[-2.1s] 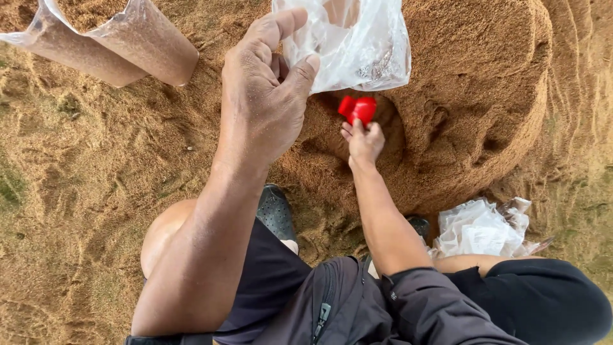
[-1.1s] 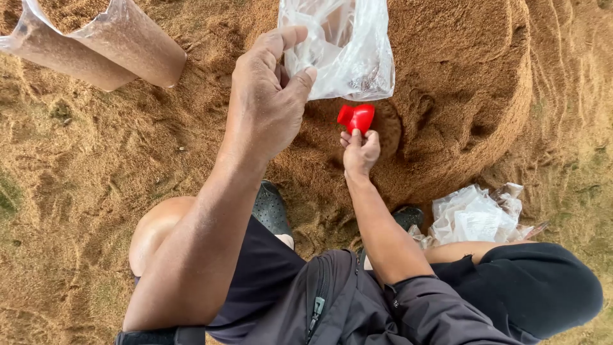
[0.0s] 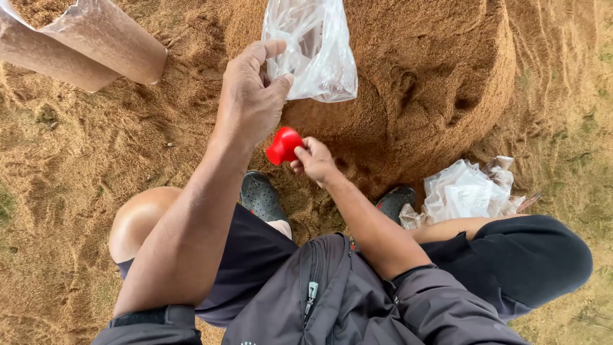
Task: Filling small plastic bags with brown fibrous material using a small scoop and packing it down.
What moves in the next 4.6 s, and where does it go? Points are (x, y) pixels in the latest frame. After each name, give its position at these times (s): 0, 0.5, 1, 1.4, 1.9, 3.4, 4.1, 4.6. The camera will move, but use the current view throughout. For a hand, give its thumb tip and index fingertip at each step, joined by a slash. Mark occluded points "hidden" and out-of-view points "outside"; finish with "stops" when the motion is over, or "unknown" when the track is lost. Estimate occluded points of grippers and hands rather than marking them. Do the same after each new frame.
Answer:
small clear plastic bag: (312, 52) (321, 92) (329, 111) (332, 109) (328, 103) (336, 109) (333, 108) (331, 89)
red plastic scoop: (284, 145) (344, 150) (358, 140) (386, 115) (359, 124) (366, 140) (370, 113) (330, 111)
left hand: (289, 78)/(283, 42) (299, 93)/(301, 84) (312, 129)/(313, 110) (314, 124)/(313, 101) (324, 124)/(319, 94) (316, 126)/(316, 96) (324, 125)/(314, 95) (323, 128)/(317, 96)
right hand: (301, 147)/(297, 143) (342, 150)/(345, 144) (362, 141)/(362, 140) (382, 127)/(382, 128) (365, 132)/(368, 129) (367, 142)/(368, 140) (367, 123)/(370, 125) (345, 118)/(342, 116)

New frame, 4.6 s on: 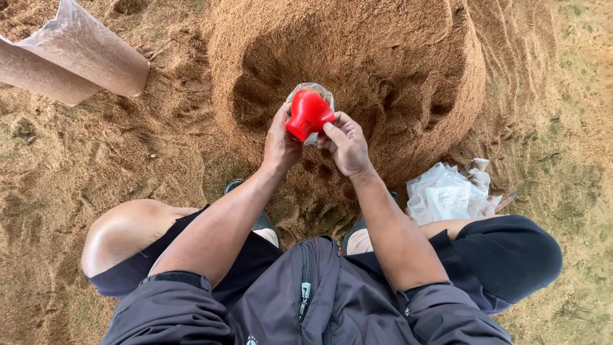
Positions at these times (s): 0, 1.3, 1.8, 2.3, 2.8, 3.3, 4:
small clear plastic bag: (312, 96) (317, 119) (314, 119) (309, 120) (307, 117) (306, 128) (309, 133)
red plastic scoop: (309, 114) (333, 154) stops
left hand: (305, 134)/(299, 103) (295, 134)/(300, 110) (293, 132)/(288, 115) (286, 134)/(284, 130) (296, 133)/(285, 126) (286, 121)/(278, 104) (292, 121)/(298, 123)
right hand: (326, 123)/(323, 121) (335, 146)/(335, 149) (343, 131)/(344, 140) (336, 119)/(338, 121) (316, 119)/(335, 112) (325, 121)/(326, 119) (324, 110)/(320, 114)

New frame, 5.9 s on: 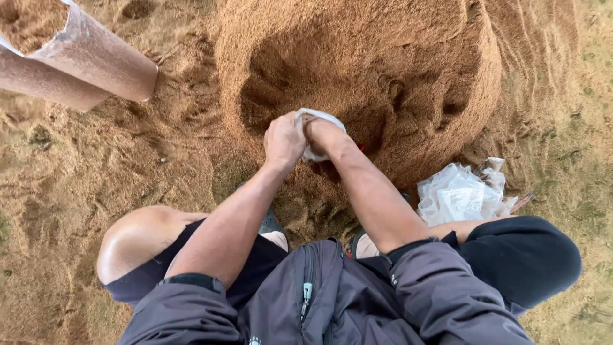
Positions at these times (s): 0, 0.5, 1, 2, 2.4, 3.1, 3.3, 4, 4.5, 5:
small clear plastic bag: (319, 130) (313, 127) (318, 121) (318, 124) (318, 123) (314, 120) (310, 115) (318, 123) (312, 119) (317, 117)
red plastic scoop: (360, 148) (360, 148) (360, 148) (345, 146) (351, 131) (308, 159) (311, 148) (363, 128) hidden hidden
left hand: (300, 124)/(303, 131) (291, 125)/(298, 118) (290, 121)/(300, 115) (294, 121)/(303, 107) (292, 122)/(301, 105) (290, 120)/(307, 106) (291, 121)/(306, 109) (301, 134)/(303, 104) (294, 128)/(298, 98) (297, 124)/(307, 129)
right hand: (324, 134)/(315, 131) (309, 118)/(304, 119) (359, 132)/(353, 125) (353, 141)/(357, 141) (360, 131)/(366, 131) (334, 139)/(332, 133) (336, 124)/(333, 124) (363, 134)/(366, 135) (323, 153)/(316, 128) (310, 154)/(308, 129)

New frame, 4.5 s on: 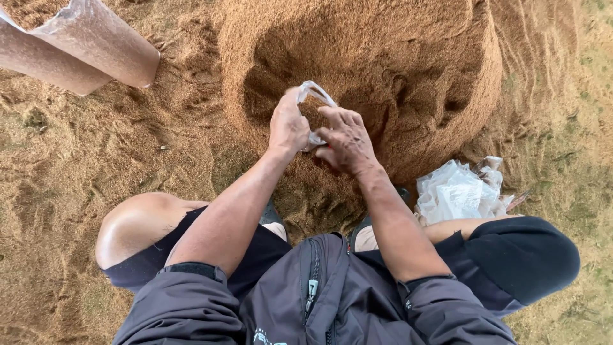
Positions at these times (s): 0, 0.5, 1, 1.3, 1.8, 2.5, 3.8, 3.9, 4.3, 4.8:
left hand: (297, 121)/(301, 90) (299, 117)/(308, 122) (299, 108)/(298, 103) (301, 110)/(303, 107) (288, 110)/(279, 94) (283, 108)/(288, 107) (289, 102)/(282, 98) (287, 104)/(280, 97) (286, 106)/(278, 97) (283, 104)/(286, 98)
right hand: (324, 147)/(318, 121) (311, 148)/(309, 123) (314, 136)/(316, 134) (310, 168)/(305, 131) (312, 133)/(309, 132) (312, 135)/(309, 135) (344, 124)/(346, 123) (352, 140)/(355, 139) (342, 169)/(340, 170) (362, 158)/(360, 160)

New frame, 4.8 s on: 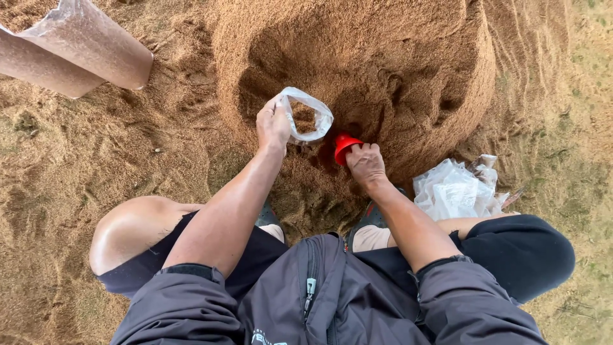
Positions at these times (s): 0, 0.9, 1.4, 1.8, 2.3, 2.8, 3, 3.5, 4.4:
red plastic scoop: (346, 148) (376, 167) (368, 155) (358, 136) (336, 128) (320, 134) (319, 126) (357, 113) (361, 155)
left hand: (278, 102)/(281, 96) (285, 102)/(283, 94) (287, 111)/(281, 95) (287, 110)/(297, 97) (287, 107)/(299, 92) (287, 111)/(303, 99) (289, 111)/(300, 102) (292, 109)/(291, 93) (289, 123)/(296, 97)
right hand: (358, 155)/(356, 157) (379, 166)/(380, 162) (371, 155)/(372, 149) (372, 133)/(381, 138) (339, 135)/(348, 134) (326, 121)/(326, 121) (330, 108)/(323, 114) (376, 105)/(370, 114) (335, 105)/(336, 104)

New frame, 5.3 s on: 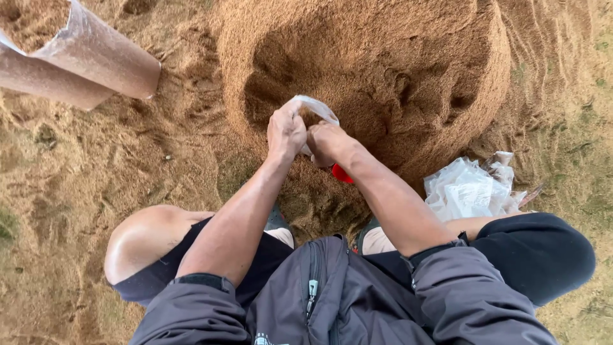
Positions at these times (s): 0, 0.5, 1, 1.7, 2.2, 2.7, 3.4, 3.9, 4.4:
small clear plastic bag: (313, 118) (308, 125) (318, 124) (318, 121) (318, 119) (312, 121) (312, 122) (304, 138) (301, 135)
red plastic scoop: (342, 172) (342, 172) (342, 172) (342, 172) (342, 172) (342, 172) (371, 145) (344, 180) (345, 163)
left hand: (293, 119)/(302, 102) (291, 107)/(291, 98) (304, 116)/(300, 99) (298, 121)/(296, 111) (297, 113)/(297, 104) (304, 124)/(277, 112) (303, 118)/(289, 110) (299, 146)/(269, 151) (290, 149)/(274, 144)
right hand: (310, 162)/(317, 146) (318, 149)/(315, 139) (306, 153)/(305, 137) (307, 148)/(304, 124) (306, 162)/(309, 128) (342, 140)/(347, 139) (356, 148)/(362, 144) (348, 164)/(347, 154) (354, 143)/(354, 143)

